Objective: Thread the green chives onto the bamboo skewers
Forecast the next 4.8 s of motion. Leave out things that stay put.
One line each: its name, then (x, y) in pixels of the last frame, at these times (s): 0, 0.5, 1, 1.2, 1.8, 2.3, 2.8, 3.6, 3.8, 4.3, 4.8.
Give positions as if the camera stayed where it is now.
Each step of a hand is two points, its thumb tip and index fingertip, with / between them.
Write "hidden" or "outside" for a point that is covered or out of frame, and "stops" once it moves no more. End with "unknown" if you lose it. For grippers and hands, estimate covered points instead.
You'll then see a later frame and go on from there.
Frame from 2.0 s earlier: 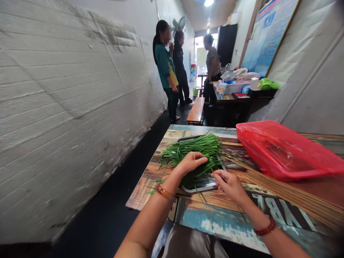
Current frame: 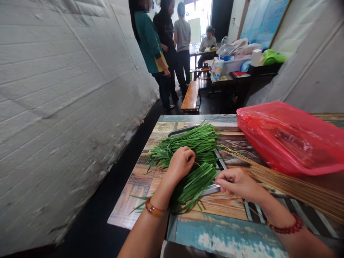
bamboo skewer with green chives: (198, 183) (199, 173) (199, 172) (197, 177) (197, 174) (198, 174) (198, 174) (198, 175) (199, 175) (195, 177) (196, 175)
small bunch of green chives: hidden hidden hidden hidden hidden hidden hidden hidden (194, 139) (198, 120) (193, 136)
left hand: (194, 158)/(196, 161) (192, 155)/(195, 153) (189, 154)/(192, 154) (187, 155)/(192, 156) (197, 146)/(201, 144) (197, 147)/(200, 143) (199, 145)/(201, 144) (202, 148)/(205, 148) (202, 141)/(202, 140) (209, 117)/(210, 119) (202, 152)/(201, 139)
right hand: (217, 182)/(220, 191) (218, 171)/(215, 174) (218, 172)/(216, 177) (216, 177)/(215, 184) (218, 175)/(214, 181) (218, 175)/(216, 181) stops

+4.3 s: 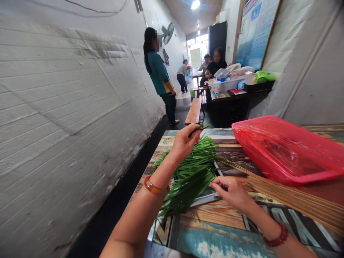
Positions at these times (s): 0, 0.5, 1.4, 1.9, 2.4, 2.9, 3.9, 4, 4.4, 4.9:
small bunch of green chives: (192, 134) (193, 148) (195, 144) (191, 146) (187, 149) (187, 158) (189, 166) stops
left hand: (200, 132)/(202, 133) (201, 162)/(200, 150) (202, 152)/(199, 149) (197, 148)/(195, 148) (192, 155)/(193, 154) (190, 161)/(192, 159) (194, 166)/(197, 164) (193, 164)/(196, 163) stops

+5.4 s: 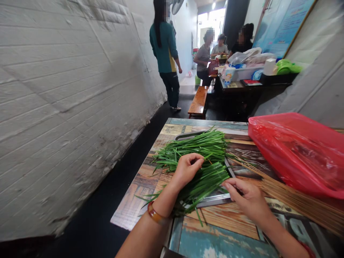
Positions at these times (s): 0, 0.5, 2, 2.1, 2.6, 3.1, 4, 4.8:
bamboo skewer with green chives: (207, 181) (208, 180) (209, 180) (209, 180) (209, 180) (209, 179) (203, 197) (202, 194)
right hand: (226, 184)/(222, 189) (226, 185)/(222, 189) (226, 184)/(221, 189) (226, 184)/(221, 188) (226, 183)/(221, 188) (226, 184)/(221, 188) (221, 209)/(223, 217) (221, 196)/(221, 207)

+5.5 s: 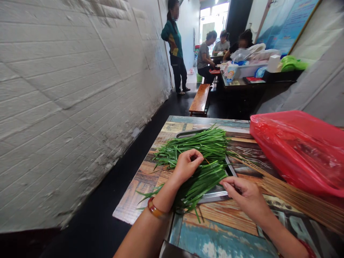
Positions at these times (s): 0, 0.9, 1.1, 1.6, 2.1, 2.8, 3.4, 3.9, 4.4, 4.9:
bamboo skewer with green chives: (204, 181) (204, 180) (205, 180) (205, 180) (206, 179) (207, 180) (201, 192) (200, 195) (204, 181) (204, 179)
left hand: (204, 158)/(203, 161) (204, 160)/(204, 161) (204, 160)/(204, 162) (203, 160)/(203, 162) (204, 161)/(206, 163) (211, 165)/(208, 174) (204, 162)/(207, 163) (202, 170)/(203, 170) (202, 158)/(203, 160) (202, 157)/(206, 159)
right hand: (224, 184)/(220, 187) (224, 183)/(220, 186) (224, 183)/(220, 186) (225, 183)/(220, 185) (224, 183)/(220, 186) (224, 183)/(219, 185) (219, 207)/(223, 216) (219, 210)/(222, 219) (225, 186)/(221, 192) (224, 185)/(219, 185)

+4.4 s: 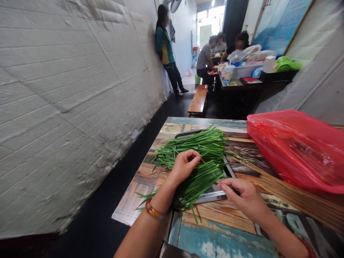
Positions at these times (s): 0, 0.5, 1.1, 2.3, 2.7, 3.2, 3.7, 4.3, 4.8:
bamboo skewer with green chives: (202, 181) (202, 179) (202, 180) (203, 179) (204, 177) (202, 178) (199, 187) (199, 195) (199, 191)
left hand: (200, 158)/(201, 160) (199, 157)/(204, 159) (199, 158)/(201, 160) (199, 159)/(203, 162) (204, 161)/(207, 164) (205, 162)/(201, 173) (199, 155)/(201, 157) (205, 158)/(206, 160) (200, 155)/(202, 158)
right hand: (222, 185)/(218, 191) (222, 184)/(217, 185) (221, 184)/(217, 186) (222, 184)/(217, 184) (222, 183)/(217, 184) (220, 184)/(215, 185) (217, 200)/(219, 210) (222, 208)/(224, 218) (222, 200)/(225, 212)

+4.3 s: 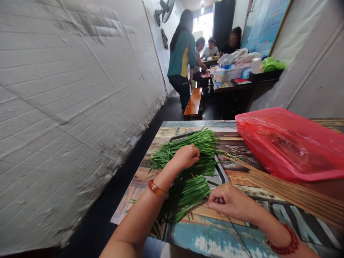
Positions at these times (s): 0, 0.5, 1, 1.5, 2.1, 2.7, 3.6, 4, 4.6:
bamboo skewer with green chives: (191, 193) (191, 189) (196, 176) stops
green chive stalk: hidden (187, 154) (186, 155) (189, 160) (187, 159) (187, 160) (187, 159) (191, 163) hidden
left hand: (197, 159)/(198, 160) (192, 157)/(194, 159) (192, 153)/(191, 155) (193, 154)/(195, 157) (194, 158)/(193, 159) (193, 157)/(193, 161) (193, 156)/(193, 160) (196, 163)/(199, 163) (192, 157)/(194, 161)
right hand: (211, 203)/(213, 213) (211, 197)/(215, 207) (215, 178)/(213, 183) (214, 178)/(211, 181) stops

